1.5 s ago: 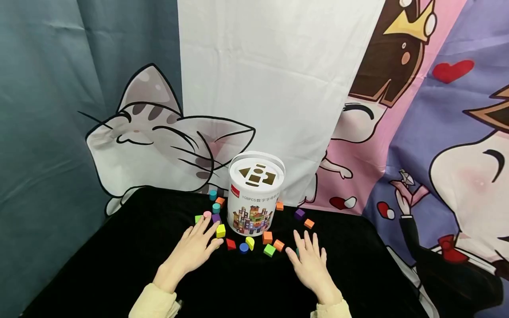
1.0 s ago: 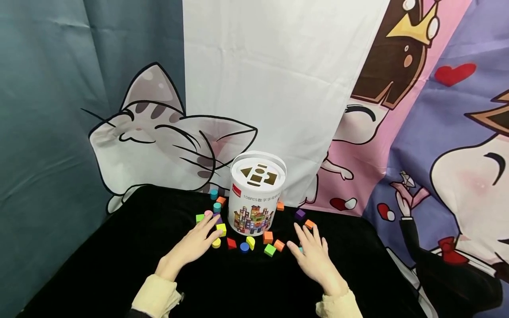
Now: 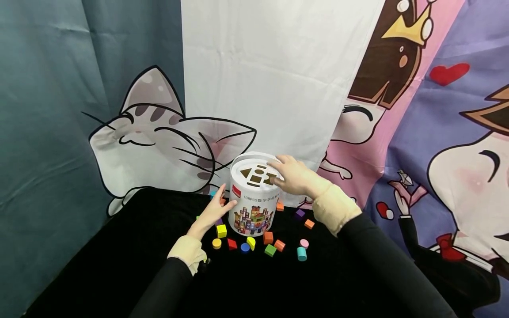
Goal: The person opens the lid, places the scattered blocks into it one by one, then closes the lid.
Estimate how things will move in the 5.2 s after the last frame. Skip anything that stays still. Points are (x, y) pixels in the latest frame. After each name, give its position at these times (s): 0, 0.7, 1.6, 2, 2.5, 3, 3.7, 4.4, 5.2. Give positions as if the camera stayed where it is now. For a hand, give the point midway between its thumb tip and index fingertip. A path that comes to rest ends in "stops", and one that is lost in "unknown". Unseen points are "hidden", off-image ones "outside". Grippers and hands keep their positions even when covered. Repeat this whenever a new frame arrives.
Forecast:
white toy bucket: (254, 206) (253, 206) (253, 207) (256, 202) (253, 198) (243, 200) (213, 205) (178, 215) (163, 221)
white shape-sorter lid: (258, 175) (258, 175) (258, 175) (258, 171) (253, 165) (243, 165) (211, 169) (173, 178) (154, 186)
left hand: (229, 192) (236, 193) (238, 194) (240, 190) (234, 184) (224, 183) (191, 189) (152, 197) (133, 204)
right hand: (268, 172) (252, 155) (252, 159) (252, 152) (249, 142) (233, 140) (200, 144) (163, 150) (138, 159)

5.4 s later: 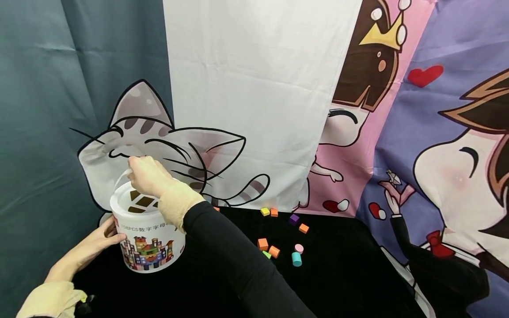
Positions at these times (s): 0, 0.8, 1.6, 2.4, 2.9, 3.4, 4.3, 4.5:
left hand: (121, 220) (117, 226) stops
right hand: (128, 174) (132, 171) (171, 174) (178, 190) (182, 202) (185, 191) (176, 191) (173, 185)

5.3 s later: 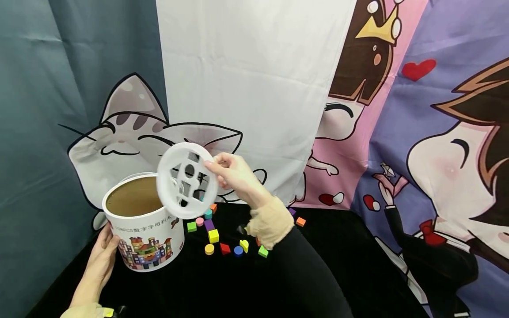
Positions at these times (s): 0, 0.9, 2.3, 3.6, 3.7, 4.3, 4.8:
white shape-sorter lid: (188, 180) (309, 210) (346, 244) stops
right hand: (206, 169) (316, 226) (329, 256) (304, 243) (299, 245) (290, 254) (291, 254)

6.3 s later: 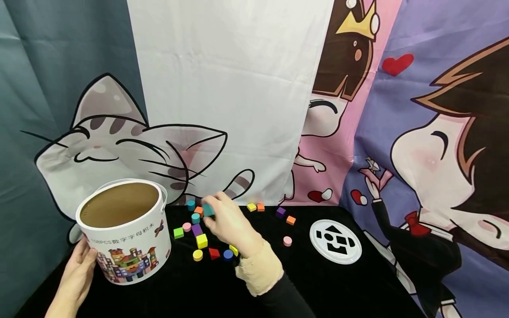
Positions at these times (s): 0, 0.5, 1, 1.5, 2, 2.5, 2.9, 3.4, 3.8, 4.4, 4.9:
teal cylinder block: (208, 209) (143, 200) (126, 201) (125, 204) hidden hidden hidden hidden hidden hidden hidden
right hand: (200, 212) (135, 200) (116, 202) (119, 202) (119, 205) (120, 210) (122, 212) (146, 212) (182, 207) (249, 216) (287, 229)

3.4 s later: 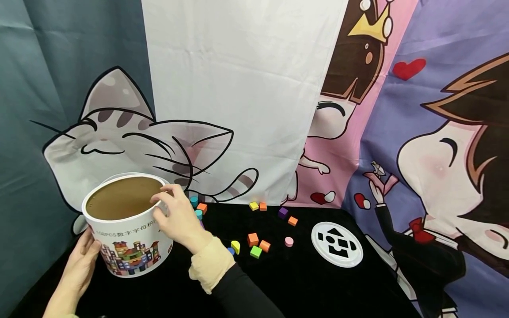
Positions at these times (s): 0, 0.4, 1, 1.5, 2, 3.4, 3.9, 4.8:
pink cylinder block: (289, 241) (289, 241) (289, 241) (289, 241) (288, 241) (286, 233) (273, 221) (169, 188)
right hand: (152, 207) (187, 203) (253, 215) (290, 230) (287, 238) (282, 237) (269, 221) (162, 190)

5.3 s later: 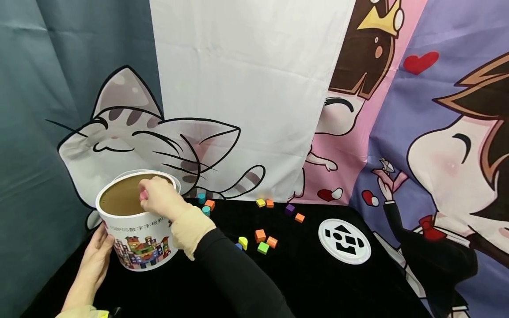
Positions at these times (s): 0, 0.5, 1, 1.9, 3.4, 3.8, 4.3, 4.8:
orange block: (300, 217) (300, 217) (300, 217) (300, 217) hidden hidden hidden (289, 211)
right hand: (140, 200) (137, 203) (133, 202) (135, 201) (297, 218) (297, 223) (301, 225) (292, 220)

